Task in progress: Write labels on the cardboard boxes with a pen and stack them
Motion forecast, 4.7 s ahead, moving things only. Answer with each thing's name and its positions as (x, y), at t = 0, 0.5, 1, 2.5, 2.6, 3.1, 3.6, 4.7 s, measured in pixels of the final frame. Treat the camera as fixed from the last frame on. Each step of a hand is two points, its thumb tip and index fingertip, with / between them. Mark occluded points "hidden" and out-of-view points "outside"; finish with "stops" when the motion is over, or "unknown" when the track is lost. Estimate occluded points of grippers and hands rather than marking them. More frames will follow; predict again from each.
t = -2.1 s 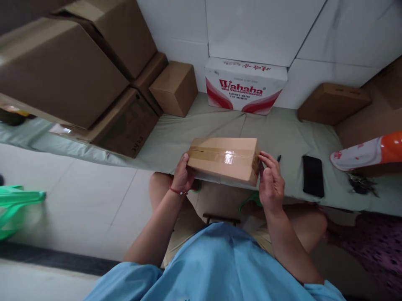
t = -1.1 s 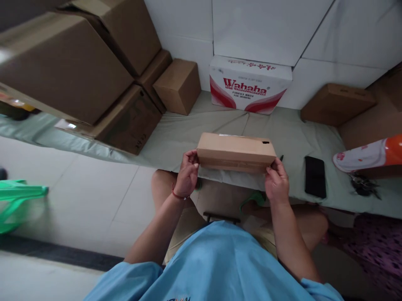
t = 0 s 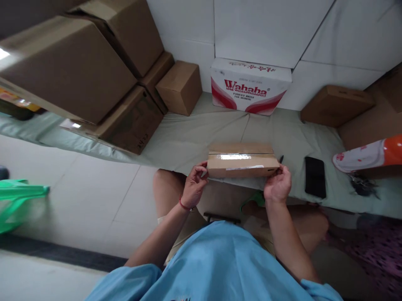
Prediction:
long narrow cardboard box: (242, 160) (239, 163) (232, 165) (232, 152) stops
pen: (281, 160) (281, 160) (281, 160) (282, 167) (292, 163) (286, 146) (280, 148) (289, 150)
left hand: (210, 178)/(204, 172) (211, 169)/(204, 165) (203, 160)/(203, 151) (239, 161)/(246, 149) stops
right hand: (285, 168)/(279, 165) (273, 168)/(273, 169) unknown

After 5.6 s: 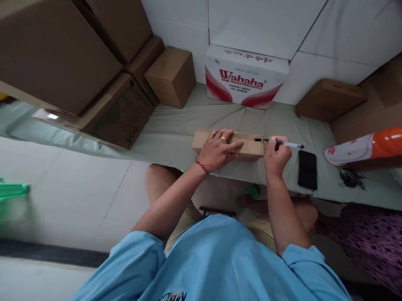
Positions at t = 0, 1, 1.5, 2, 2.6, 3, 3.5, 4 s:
pen: (284, 143) (279, 160) stops
black smartphone: (307, 170) (308, 167) (307, 168) (313, 173) (250, 177) (256, 172) (265, 161) (277, 162)
left hand: (236, 155)/(242, 143) (212, 153)/(221, 140) (197, 155)/(189, 130) (207, 178)/(208, 178) (234, 168)/(239, 163) (231, 166)/(237, 162) (195, 155)/(188, 144) (198, 156)/(186, 138)
right hand: (274, 138)/(271, 141) (294, 165)/(307, 157) (296, 170)/(316, 172) (301, 176)/(306, 175) (231, 185)/(255, 170) (239, 179)/(262, 167) (246, 167)/(268, 158) (263, 167)/(284, 161)

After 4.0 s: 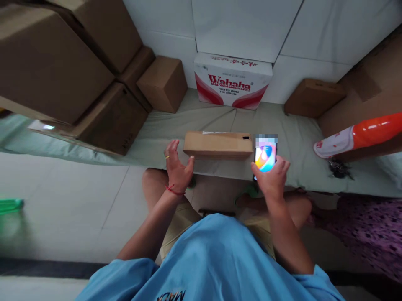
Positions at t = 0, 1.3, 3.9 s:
long narrow cardboard box: (218, 144) (253, 123) (311, 111)
black smartphone: (265, 157) (304, 164) (304, 164)
left hand: (192, 157)/(180, 140) (207, 155)/(202, 141) (164, 129)/(149, 109)
right hand: (255, 164)/(274, 157) (258, 134)/(260, 116) (253, 163)/(249, 161)

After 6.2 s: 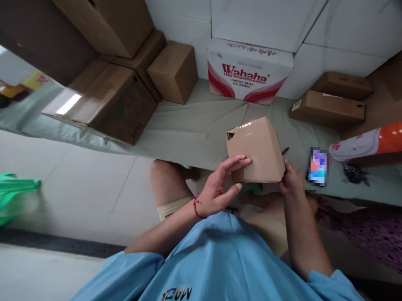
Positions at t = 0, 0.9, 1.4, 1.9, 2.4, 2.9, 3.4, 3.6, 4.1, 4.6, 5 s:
cardboard box with torn corner: (255, 150) (235, 147) (236, 147) (245, 146) (244, 158) (251, 159) (249, 161) (252, 164) (255, 159) (253, 154) (248, 157)
left hand: (242, 187)/(244, 160) (200, 155)/(200, 156) (201, 155)/(199, 154) (210, 164)/(204, 153) (206, 157)/(209, 159) (213, 180)/(213, 161) (213, 173)/(213, 160) (218, 183)/(217, 158) (216, 170)/(219, 156) unknown
right hand: (285, 158)/(284, 166) (245, 187)/(255, 162) (252, 185)/(258, 158) (271, 170)/(273, 158) (285, 165)/(272, 168) (272, 177)/(272, 167) (279, 171)/(275, 167) (283, 172)/(278, 168) (290, 170)/(278, 167) (285, 181)/(286, 171) (278, 175)/(277, 172)

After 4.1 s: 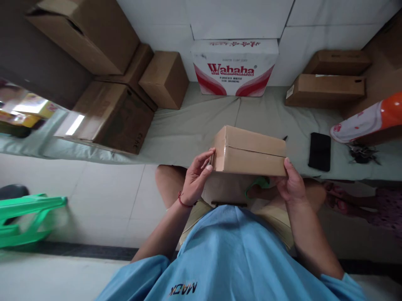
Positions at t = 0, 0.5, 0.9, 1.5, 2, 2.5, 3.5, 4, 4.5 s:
cardboard box with torn corner: (249, 151) (248, 147) (242, 151) (227, 133) stops
pen: (285, 138) (285, 138) (285, 138) (285, 138) (279, 146) (323, 118) (257, 94) (258, 96) (266, 96)
right hand: (286, 158)/(275, 157) (282, 169)/(283, 159) (276, 165)/(276, 162) (239, 168)/(236, 161) (285, 145)/(278, 141) (298, 119)/(296, 122) (238, 99)/(238, 111) (240, 105)/(240, 115) (250, 106)/(248, 115)

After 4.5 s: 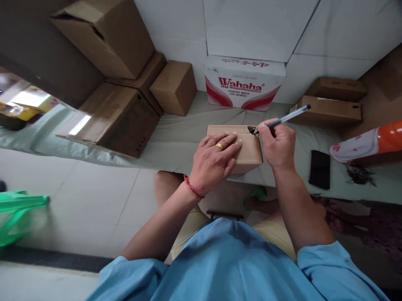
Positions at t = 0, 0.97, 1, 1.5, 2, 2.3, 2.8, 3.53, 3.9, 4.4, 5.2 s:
cardboard box with torn corner: (234, 149) (234, 149) (234, 149) (234, 149) (234, 149) (234, 149) (231, 148) (236, 146) (237, 132) (230, 134) (236, 137)
pen: (283, 120) (288, 118) (288, 118) (285, 113) (275, 106) (270, 107) (299, 122) (277, 152) stops
black smartphone: (320, 169) (320, 169) (320, 169) (320, 169) (320, 169) (320, 169) (320, 169) (320, 169) (321, 169) (318, 168) (311, 166)
left hand: (233, 156)/(243, 144) (233, 156)/(243, 144) (233, 156)/(243, 144) (233, 156)/(243, 144) (233, 155)/(243, 144) (233, 156)/(243, 144) (236, 160)/(236, 136) (226, 166)/(234, 132) (228, 149)/(237, 135) (221, 154)/(228, 140) (224, 153)/(234, 139)
right hand: (262, 124)/(259, 131) (265, 122)/(261, 128) (266, 122)/(262, 128) (266, 116)/(262, 123) (253, 112)/(251, 120) (250, 113)/(249, 122) (282, 125)/(277, 135) (285, 156)/(288, 159) (314, 168)/(332, 166) (307, 168)/(332, 171) (300, 169)/(314, 167)

